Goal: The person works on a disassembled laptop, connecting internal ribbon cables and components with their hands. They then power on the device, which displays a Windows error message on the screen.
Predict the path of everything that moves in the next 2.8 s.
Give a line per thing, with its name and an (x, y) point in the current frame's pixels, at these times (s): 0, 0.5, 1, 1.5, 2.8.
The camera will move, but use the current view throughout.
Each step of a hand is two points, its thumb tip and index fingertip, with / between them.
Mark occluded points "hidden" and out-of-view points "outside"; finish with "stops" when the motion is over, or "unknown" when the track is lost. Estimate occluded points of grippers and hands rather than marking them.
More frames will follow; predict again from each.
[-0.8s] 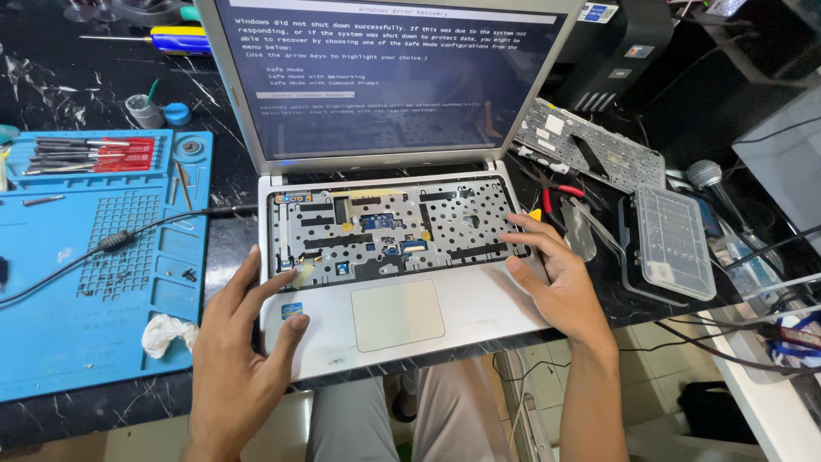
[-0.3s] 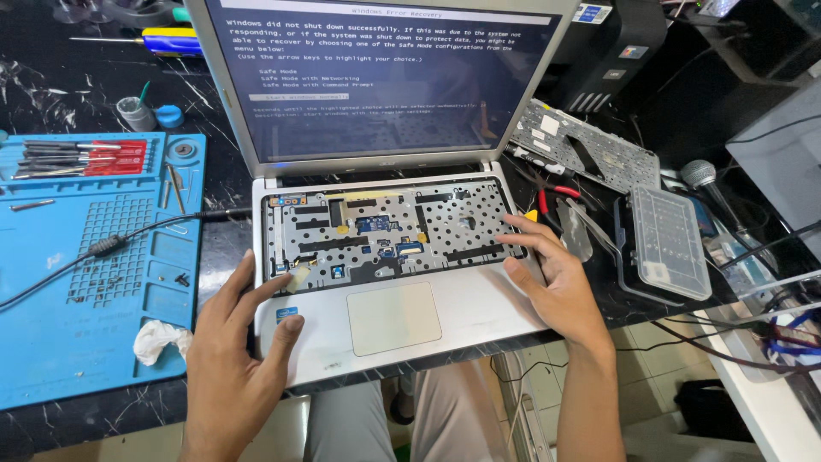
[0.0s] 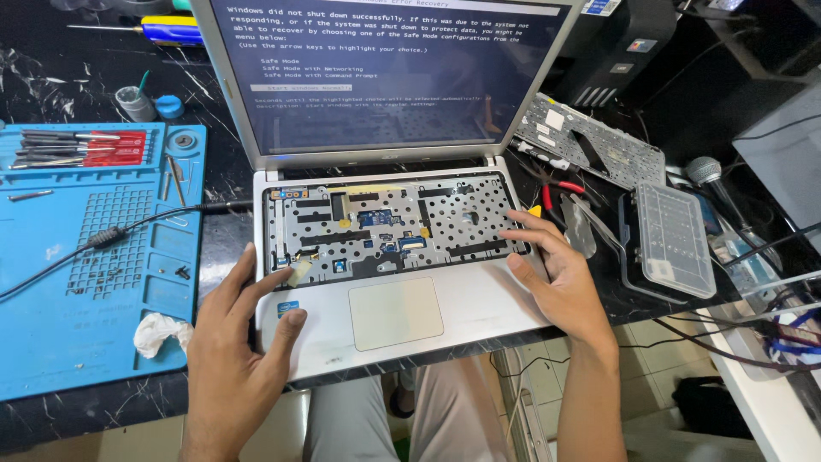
left hand: (299, 310)/(291, 273) (297, 310)/(291, 275) (296, 310)/(290, 274) (298, 312)/(290, 275) outside
right hand: (509, 255)/(500, 237) (510, 256)/(499, 238) (510, 256)/(498, 237) (511, 257)/(499, 239) (576, 345)/(582, 342)

